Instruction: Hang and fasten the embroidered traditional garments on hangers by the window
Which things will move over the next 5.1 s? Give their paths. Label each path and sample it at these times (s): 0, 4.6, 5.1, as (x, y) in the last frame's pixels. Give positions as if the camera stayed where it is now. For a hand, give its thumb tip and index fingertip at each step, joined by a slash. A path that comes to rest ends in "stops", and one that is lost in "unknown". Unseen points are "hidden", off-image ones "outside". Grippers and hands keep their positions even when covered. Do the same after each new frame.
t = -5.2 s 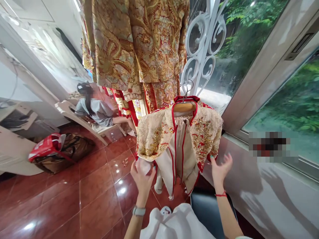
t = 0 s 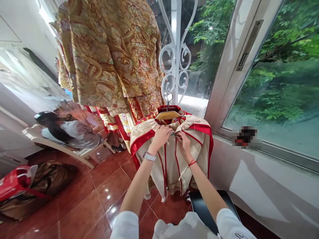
cream skirt with red trim: (172, 156) (203, 208) (203, 208)
light wooden hanger: (167, 115) (220, 193) hidden
red and gold embroidered jacket: (173, 109) (167, 137) (167, 138)
left hand: (171, 133)/(172, 133) (177, 141)/(174, 137) (172, 145)/(174, 147)
right hand: (178, 137)/(176, 135) (223, 196)/(222, 199) unknown

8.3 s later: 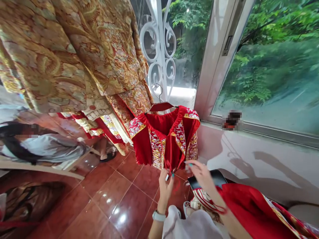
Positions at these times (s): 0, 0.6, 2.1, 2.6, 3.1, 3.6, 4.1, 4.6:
red pleated embroidered skirt: (165, 139) (163, 146) (164, 168) (172, 191) (184, 192) (187, 190) (174, 198) (163, 174)
left hand: (172, 173)/(172, 174) (164, 144)/(167, 136) (129, 159)/(138, 152) (157, 203)/(153, 192) unknown

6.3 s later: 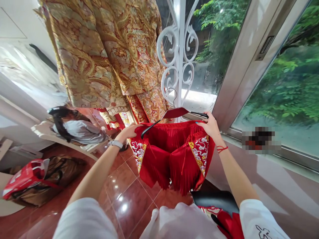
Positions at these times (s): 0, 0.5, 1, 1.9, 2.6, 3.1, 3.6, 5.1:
red pleated embroidered skirt: (172, 154) (174, 154) (175, 157) (176, 152) (168, 146) stops
left hand: (134, 134)/(143, 126) (145, 120)/(153, 115) (154, 120)/(155, 119) (155, 121)/(156, 120) (161, 138)/(155, 125) (151, 143)/(151, 136) (154, 144)/(155, 138) unknown
right hand: (197, 123)/(201, 115) (199, 129)/(201, 118) (203, 133)/(208, 119) (198, 114)/(190, 105) (179, 149)/(172, 141) (171, 153)/(171, 144) (169, 172)/(165, 171) (166, 167)/(167, 169)

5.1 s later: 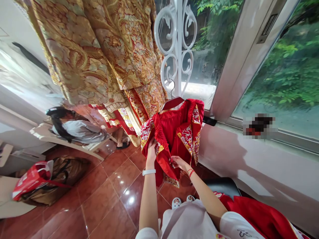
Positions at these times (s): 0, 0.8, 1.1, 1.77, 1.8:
right hand: (169, 159)/(170, 161) (175, 166)/(177, 170) (173, 164)/(175, 169) (175, 165)/(177, 170) (175, 165)/(177, 170)

